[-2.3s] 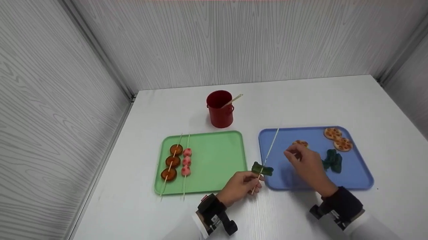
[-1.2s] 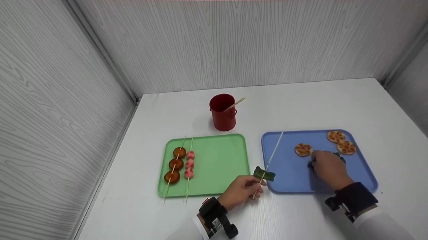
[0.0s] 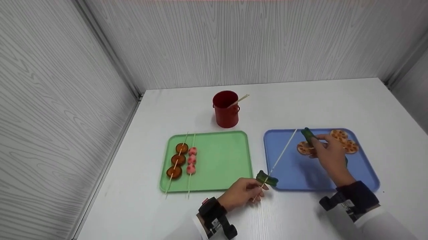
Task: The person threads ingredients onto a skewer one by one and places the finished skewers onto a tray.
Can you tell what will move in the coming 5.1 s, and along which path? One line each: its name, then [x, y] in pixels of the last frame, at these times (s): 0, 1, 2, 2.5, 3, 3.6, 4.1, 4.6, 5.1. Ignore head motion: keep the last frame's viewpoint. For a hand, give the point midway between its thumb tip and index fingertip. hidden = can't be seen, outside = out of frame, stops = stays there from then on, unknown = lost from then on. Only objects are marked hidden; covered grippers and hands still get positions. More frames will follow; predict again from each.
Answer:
green pepper piece: [308, 136] [309, 133] [301, 137] [298, 140] [290, 147] [272, 165] [271, 167] stops
right hand: [308, 134] [307, 133] [304, 134] [301, 137] [291, 144] [273, 162] [271, 164] [310, 146] [328, 147]

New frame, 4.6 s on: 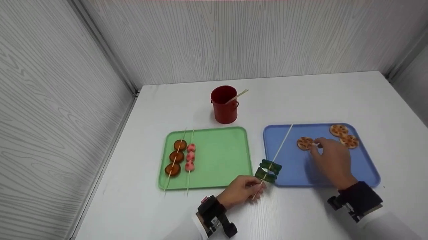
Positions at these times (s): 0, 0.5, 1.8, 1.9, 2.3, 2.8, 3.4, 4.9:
bamboo skewer: [273, 162] [274, 162] [275, 163] [275, 163] [275, 163] [274, 163] [275, 164] [280, 168]
green pepper piece: [271, 167] [271, 166] [271, 168] [272, 168] [272, 168] [271, 169] [272, 170] [276, 174]
green pepper piece: hidden hidden [322, 153] [321, 152] [319, 148] [302, 147] [299, 136] [306, 133]
right hand: [310, 142] [329, 142] [316, 150] [315, 149] [308, 143] [298, 139] [303, 132] [307, 130]

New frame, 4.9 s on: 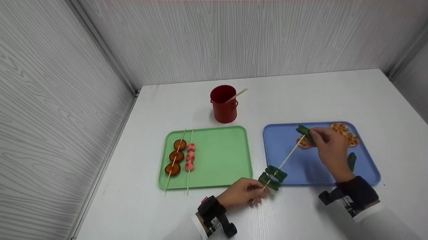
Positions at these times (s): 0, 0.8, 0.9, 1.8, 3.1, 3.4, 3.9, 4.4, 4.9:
green pepper piece: [276, 173] [277, 173] [277, 173] [274, 164] [276, 166] stops
green pepper piece: [305, 132] [301, 132] [300, 133] [280, 152] [281, 158] stops
green pepper piece: [351, 161] [351, 161] [351, 161] [351, 161] hidden hidden hidden [333, 154] [321, 138]
right hand: [307, 128] [306, 128] [304, 129] [283, 149] [320, 145] [336, 150] [336, 150] [333, 148] [319, 133]

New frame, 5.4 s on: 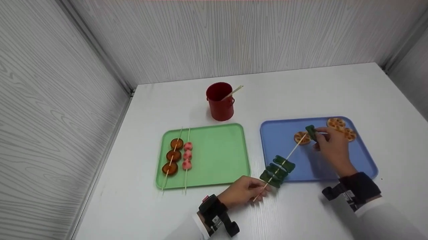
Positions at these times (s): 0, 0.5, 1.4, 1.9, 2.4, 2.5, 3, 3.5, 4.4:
bamboo skewer: [282, 166] [282, 168] [281, 169] [280, 169] [279, 167] [279, 167] [278, 164] [275, 162] [226, 157]
green pepper piece: [271, 179] [271, 180] [272, 180] [271, 180] [271, 178] [271, 178] [270, 176] [267, 174] [226, 158]
green pepper piece: [277, 171] [277, 173] [278, 173] [277, 172] [278, 170] [277, 170] [276, 168] [272, 165] [227, 150]
green pepper piece: [284, 163] [285, 165] [285, 165] [285, 164] [284, 162] [284, 162] [282, 160] [278, 157] [229, 142]
green pepper piece: [312, 132] [309, 132] [304, 136] [302, 137] [294, 143] [292, 144] [286, 149] [282, 150] [230, 134]
left hand: [264, 187] [264, 188] [265, 188] [264, 188] [265, 187] [265, 187] [264, 185] [261, 183] [223, 167]
right hand: [312, 128] [309, 128] [308, 133] [306, 133] [296, 140] [294, 142] [288, 146] [286, 146] [293, 176]

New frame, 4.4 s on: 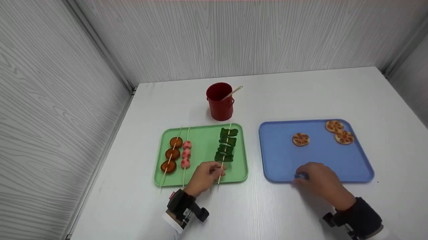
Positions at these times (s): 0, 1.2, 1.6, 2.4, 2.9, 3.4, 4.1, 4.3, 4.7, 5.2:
bamboo skewer: [224, 156] [202, 161] [208, 154] [205, 158] [206, 158] [208, 154] [206, 153] [206, 155] [210, 157] [215, 156]
green pepper piece: [224, 157] [202, 162] [206, 161] [207, 163] [211, 163] [212, 158] [212, 155] [210, 155] [210, 158] [215, 156]
green pepper piece: [225, 149] [203, 154] [208, 154] [206, 155] [208, 154] [211, 150] [207, 149] [206, 147] [212, 151] [214, 150]
green pepper piece: [227, 141] [206, 146] [211, 145] [208, 148] [208, 147] [207, 144] [206, 143] [207, 141] [210, 142] [213, 142]
green pepper piece: [229, 133] [207, 138] [213, 139] [209, 140] [209, 140] [204, 138] [203, 136] [205, 135] [209, 135] [211, 136]
left hand: [221, 166] [198, 172] [201, 169] [203, 157] [206, 154] [203, 149] [205, 145] [205, 145] [206, 142] [210, 145]
right hand: [291, 176] [294, 180] [295, 180] [294, 180] [294, 180] [294, 180] [289, 176] [273, 172] [226, 179] [215, 176]

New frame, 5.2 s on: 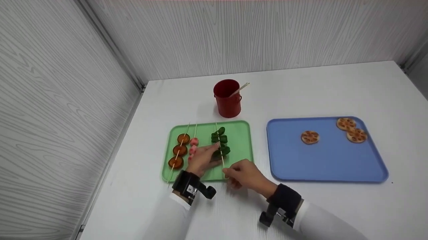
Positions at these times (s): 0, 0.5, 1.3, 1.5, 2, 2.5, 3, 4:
bamboo skewer: [221, 153] [222, 152] [214, 153] [211, 153] [207, 154] [206, 154] [207, 154] [208, 157]
green pepper piece: [221, 153] [222, 154] [215, 159] [212, 159] [209, 159] [208, 159] [208, 161] [211, 161]
green pepper piece: [221, 147] [222, 148] [215, 151] [213, 151] [209, 151] [208, 151] [208, 152] [211, 153]
green pepper piece: [219, 139] [222, 140] [215, 142] [213, 142] [207, 143] [207, 144] [208, 145] [212, 147]
green pepper piece: [218, 133] [221, 133] [216, 135] [214, 135] [207, 135] [207, 136] [209, 137] hidden
left hand: [217, 141] [216, 144] [207, 145] [204, 145] [200, 145] [200, 147] [201, 150] [220, 120]
right hand: [221, 173] [220, 177] [250, 168] [272, 164] [305, 173] [312, 178] [313, 180] [306, 173]

